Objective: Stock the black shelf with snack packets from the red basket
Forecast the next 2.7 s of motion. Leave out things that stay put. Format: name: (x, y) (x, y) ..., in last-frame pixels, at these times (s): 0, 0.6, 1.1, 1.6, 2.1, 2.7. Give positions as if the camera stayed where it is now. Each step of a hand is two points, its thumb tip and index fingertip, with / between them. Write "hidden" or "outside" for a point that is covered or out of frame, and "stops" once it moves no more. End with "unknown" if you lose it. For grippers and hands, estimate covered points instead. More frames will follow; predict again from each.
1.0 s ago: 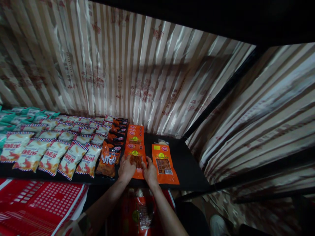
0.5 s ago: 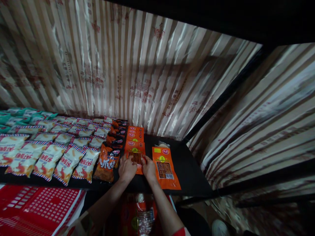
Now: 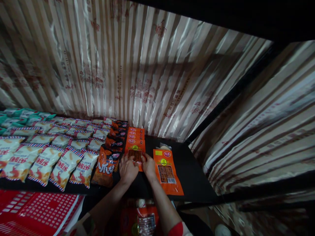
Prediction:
left hand: (134, 164)/(133, 157) (140, 154)/(140, 151) (140, 153)/(140, 147) stops
right hand: (143, 156)/(142, 153) (143, 155)/(141, 152) (144, 158)/(142, 153) (143, 153)/(141, 146) (142, 148)/(140, 144) (143, 147)/(141, 143)

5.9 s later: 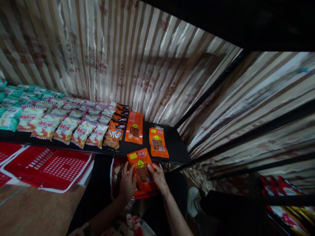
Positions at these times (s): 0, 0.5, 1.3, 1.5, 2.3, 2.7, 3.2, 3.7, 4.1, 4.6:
orange spicy strip packet: (143, 171) (139, 167) (133, 171) (134, 172) (140, 170) (139, 169) (139, 166) (138, 157) (136, 149) (136, 140)
left hand: (133, 175)/(134, 166) (137, 172)/(136, 165) (136, 171)/(135, 169) (136, 172)/(136, 173) (139, 174)/(139, 172) (137, 166)/(136, 165) (138, 159)/(135, 158) (133, 154)/(129, 148) (131, 149)/(131, 143) (134, 140)/(133, 136)
right hand: (148, 165)/(145, 164) (142, 164)/(140, 164) (134, 176)/(130, 171) (135, 178)/(130, 170) (140, 183)/(136, 169) (151, 167)/(150, 164) (147, 164)/(143, 165) unknown

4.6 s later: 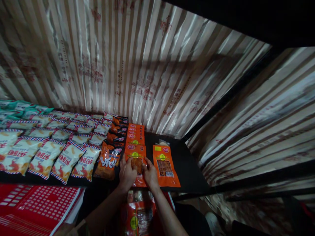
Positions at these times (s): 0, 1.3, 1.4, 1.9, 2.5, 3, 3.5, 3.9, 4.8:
orange spicy strip packet: (135, 165) (135, 158) (135, 158) (135, 159) stops
left hand: (132, 166)/(132, 159) (141, 153)/(141, 146) (142, 151)/(141, 145) (142, 151)/(141, 144) (141, 151)/(140, 145) stops
right hand: (144, 163)/(144, 157) (144, 155)/(144, 149) (144, 155)/(144, 149) (144, 155)/(143, 150) (144, 156)/(143, 151) (144, 147)/(144, 144) (145, 143)/(144, 141) (145, 143)/(144, 142) (143, 139)/(143, 136)

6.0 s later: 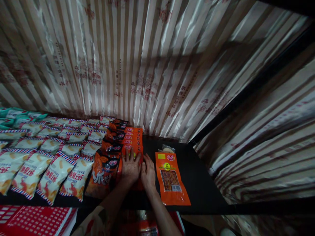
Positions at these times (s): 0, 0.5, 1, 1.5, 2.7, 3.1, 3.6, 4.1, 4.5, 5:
orange spicy strip packet: (143, 229) (143, 229) (143, 229) (143, 229) outside outside outside outside outside outside
left hand: (141, 163)/(140, 153) (142, 163)/(139, 152) (143, 163)/(139, 152) (142, 163)/(138, 150) outside outside outside outside/(131, 233) outside/(134, 231) outside/(137, 224)
right hand: (144, 163)/(143, 156) (150, 192)/(147, 183) (148, 182)/(144, 175) (149, 183)/(146, 175) outside/(142, 225) outside/(141, 232) outside outside outside outside

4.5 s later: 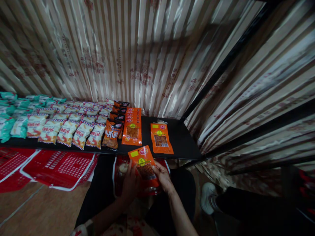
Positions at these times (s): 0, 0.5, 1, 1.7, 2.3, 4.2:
orange spicy strip packet: (145, 167) (145, 167) (142, 164) (146, 163) (137, 156) (139, 154)
left hand: (136, 174)/(136, 164) (137, 166)/(137, 158) (134, 160)/(135, 154) (139, 158)/(142, 155) (138, 160)/(139, 155) (133, 152)/(129, 145)
right hand: (152, 166)/(150, 164) (154, 166)/(151, 162) (152, 163)/(149, 159) (146, 160)/(144, 154) (135, 162)/(133, 155) (148, 153)/(147, 150)

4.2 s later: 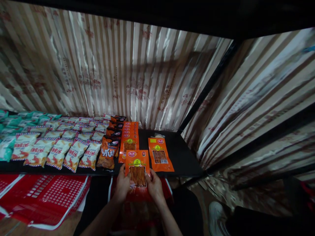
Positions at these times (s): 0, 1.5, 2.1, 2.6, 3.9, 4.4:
orange spicy strip packet: (137, 174) (131, 156) stops
left hand: (130, 172)/(126, 163) (133, 156)/(133, 151) (135, 146)/(134, 141) stops
right hand: (146, 173)/(145, 169) (138, 152)/(139, 147) (137, 151)/(138, 147) (138, 151)/(138, 147) (137, 144)/(136, 141) (137, 142)/(136, 140)

